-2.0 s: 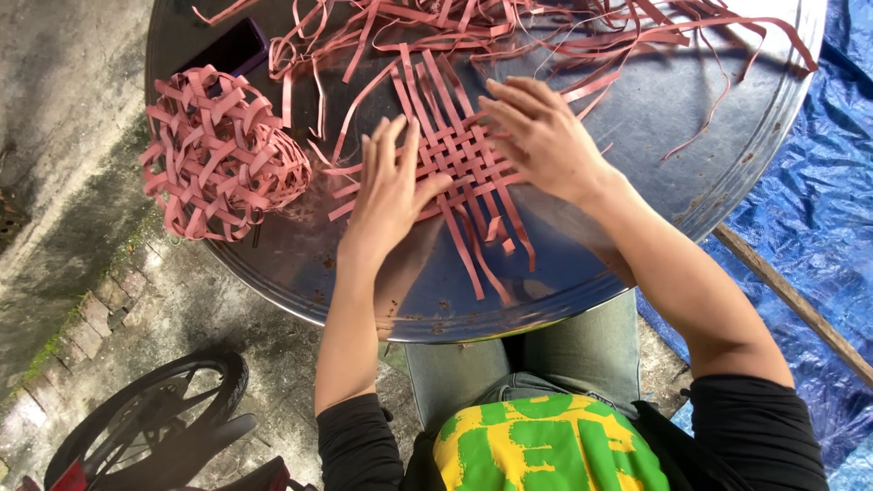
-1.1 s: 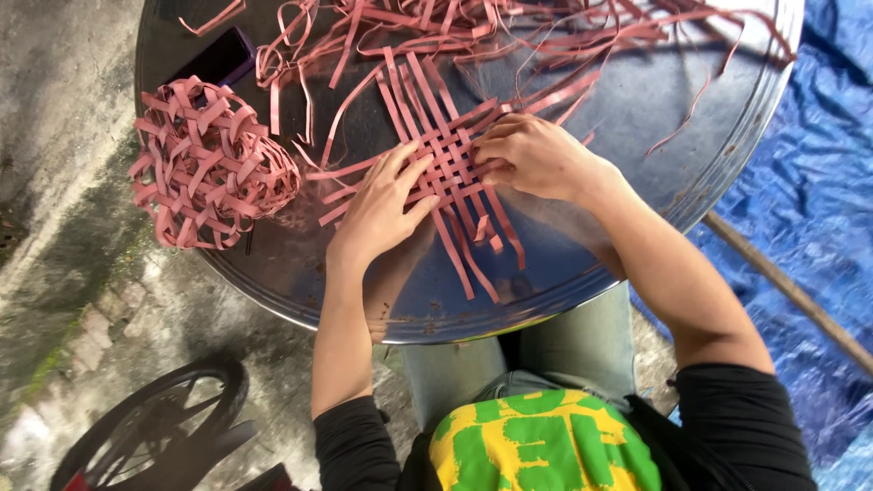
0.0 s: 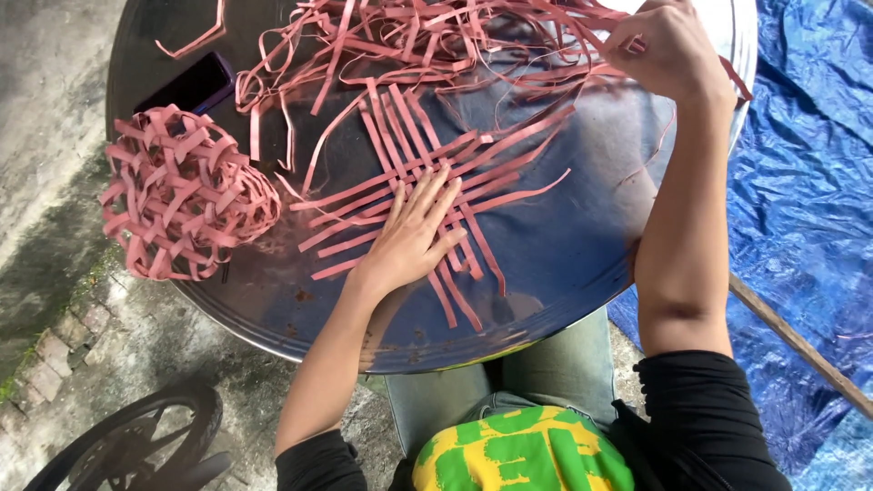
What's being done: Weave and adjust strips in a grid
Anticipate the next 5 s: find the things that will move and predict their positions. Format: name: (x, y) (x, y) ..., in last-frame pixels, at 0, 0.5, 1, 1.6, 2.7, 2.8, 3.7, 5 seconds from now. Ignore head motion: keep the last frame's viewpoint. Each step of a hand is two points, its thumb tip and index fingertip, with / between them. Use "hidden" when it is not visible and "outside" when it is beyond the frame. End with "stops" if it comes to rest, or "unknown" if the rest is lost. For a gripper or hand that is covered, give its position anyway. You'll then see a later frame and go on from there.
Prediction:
flat pink strip: hidden hidden (707, 23) hidden (465, 83) (452, 94) (448, 101) (415, 99)
left hand: (464, 230)/(460, 176) (463, 233)/(461, 178) (464, 239)/(466, 188) (395, 185)/(401, 151) (290, 149)/(279, 119) (282, 148)/(274, 117) (382, 141)/(366, 111) (400, 160)/(360, 129)
right hand: (618, 50)/(607, 54) (621, 60)/(623, 45) (706, 12)/(685, 11) unknown

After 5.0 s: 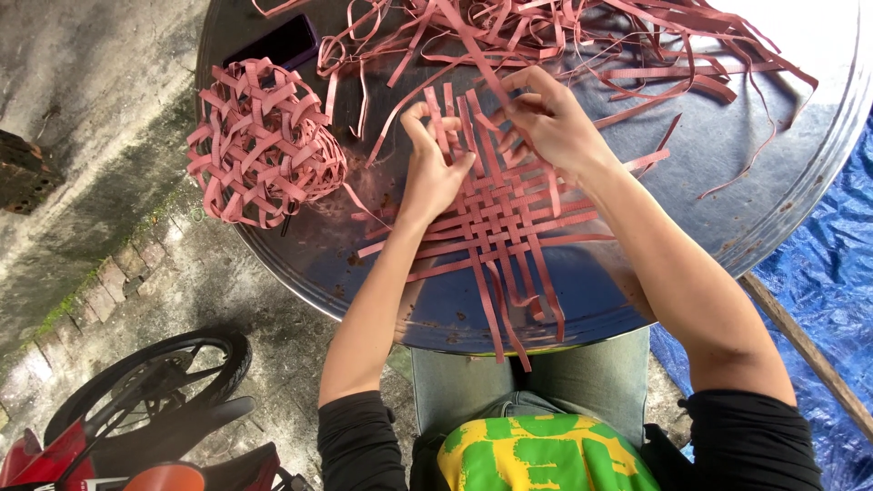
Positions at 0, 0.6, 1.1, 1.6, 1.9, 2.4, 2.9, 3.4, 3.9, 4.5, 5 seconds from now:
flat pink strip: (502, 95) (490, 118) (544, 118) (527, 128) (511, 135) (505, 146) (488, 157) (481, 163) (485, 169) (484, 177) (487, 176)
left hand: (470, 154)/(439, 118) (478, 158)/(467, 125) (483, 155)/(452, 115) (483, 150)/(451, 112) (482, 148)/(451, 110) (484, 149)/(450, 110) (486, 165)/(462, 112) (488, 256)/(461, 161) (491, 251)/(470, 170) (489, 248)/(474, 180) (494, 238)/(473, 168)
right hand: (509, 109)/(501, 96) (536, 114)/(502, 118) (579, 110)/(564, 113) (558, 112)/(550, 129) (531, 122)/(528, 128) (534, 137)/(526, 119) (509, 188)/(508, 120) (520, 234)/(510, 176) (520, 234)/(512, 173) (523, 236)/(510, 176) (520, 229)/(502, 167)

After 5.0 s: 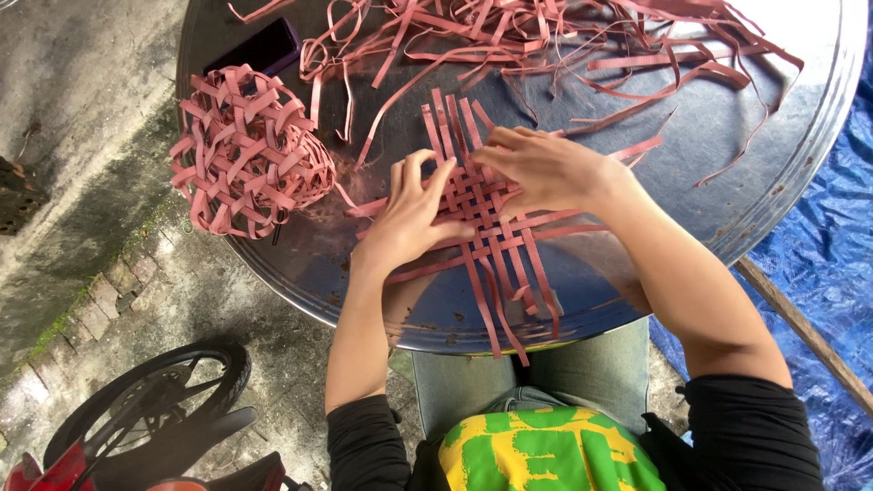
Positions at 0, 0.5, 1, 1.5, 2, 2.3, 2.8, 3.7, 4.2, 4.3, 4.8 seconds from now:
flat pink strip: (465, 175) (460, 165) (457, 165) (456, 166) (454, 164) (460, 158) (457, 157) (460, 174) (462, 169) (475, 168) (522, 179)
left hand: (477, 236)/(453, 166) (501, 213)/(520, 201) (493, 217)/(506, 213) (491, 223)/(518, 210) (487, 212)/(516, 203) (420, 163)/(440, 159) (423, 165)/(433, 155) (436, 271)/(431, 244) (427, 268)/(433, 250) (430, 267)/(435, 248) (406, 233)/(430, 200)
right hand: (503, 225)/(481, 164) (515, 174)/(508, 140) (525, 176)/(508, 140) (522, 187)/(508, 146) (521, 183)/(508, 148) (518, 177)/(508, 149) (505, 132)/(509, 105) (501, 159)/(505, 159) (503, 161)/(512, 158) (515, 164)/(525, 160) (568, 203)/(564, 199)

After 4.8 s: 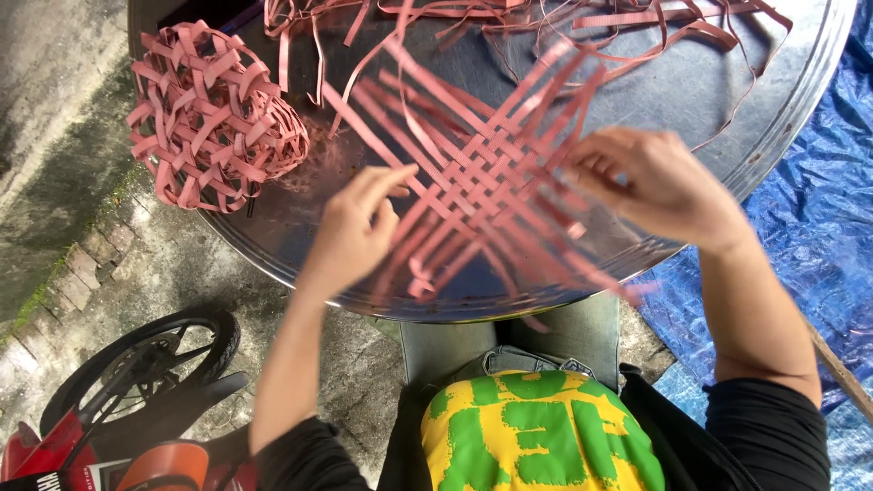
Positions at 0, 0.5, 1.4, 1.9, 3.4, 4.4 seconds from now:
woven grid of pink strips: (484, 177) (466, 186) (477, 202) stops
flat pink strip: (517, 147) (509, 177) (521, 193) stops
left hand: (388, 208)/(414, 170) (418, 173)/(421, 137) (419, 141)/(414, 114) (469, 225)/(460, 173) (510, 280)/(499, 206) unknown
right hand: (567, 174)/(563, 169) (531, 244)/(525, 217) (600, 227)/(589, 222) (633, 209)/(625, 206) unknown

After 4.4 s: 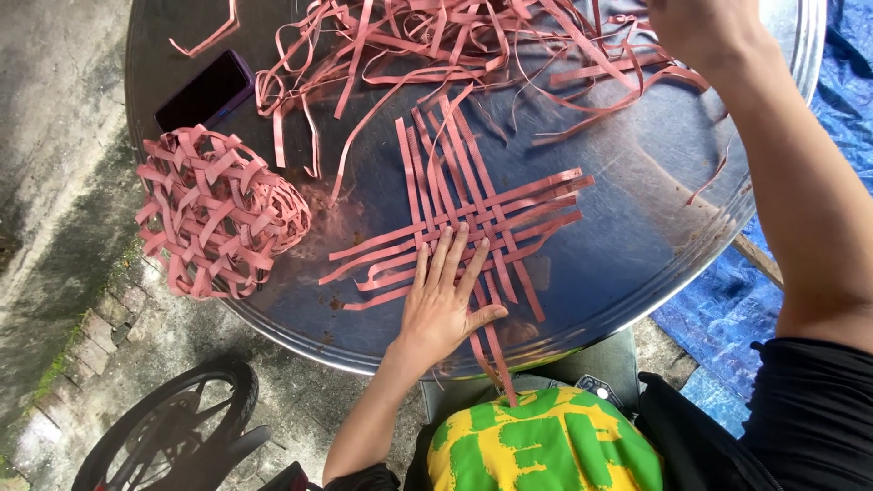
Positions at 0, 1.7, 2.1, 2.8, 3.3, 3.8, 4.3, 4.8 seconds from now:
flat pink strip: hidden hidden (462, 144) (446, 211) (436, 219) (472, 209) (442, 218) (437, 222)

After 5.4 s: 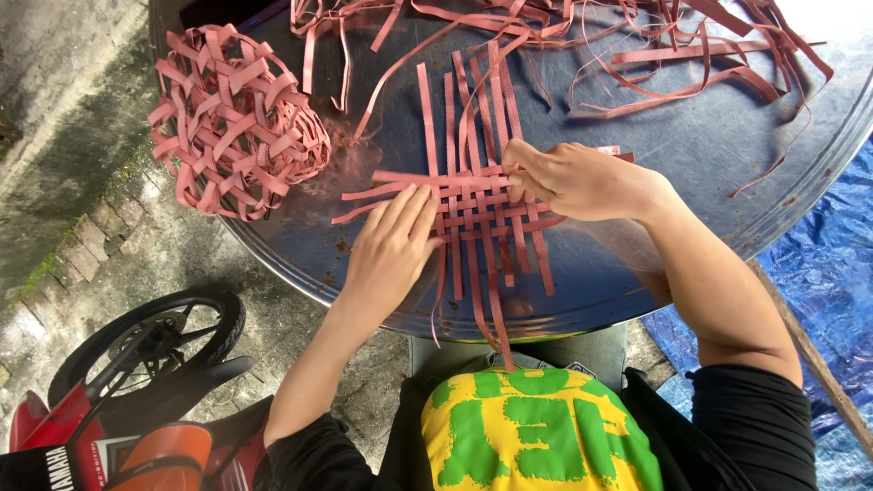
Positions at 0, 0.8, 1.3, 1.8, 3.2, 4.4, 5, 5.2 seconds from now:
flat pink strip: (471, 181) (470, 272) (467, 269) (465, 269) (523, 56) (549, 48) (535, 37) (519, 36)
left hand: (438, 240)/(434, 201) (439, 236)/(438, 191) (436, 232)/(443, 187) (431, 229)/(437, 185) (418, 227)/(450, 169) (451, 105)/(413, 77) (464, 116)/(458, 92) (467, 117)/(469, 95)
right hand: (518, 177)/(515, 178) (478, 268)/(443, 260) (477, 271)/(447, 260) (471, 287)/(441, 263) (534, 107)/(518, 102) (539, 80)/(539, 72) (534, 85)/(524, 74) (525, 90)/(517, 92)

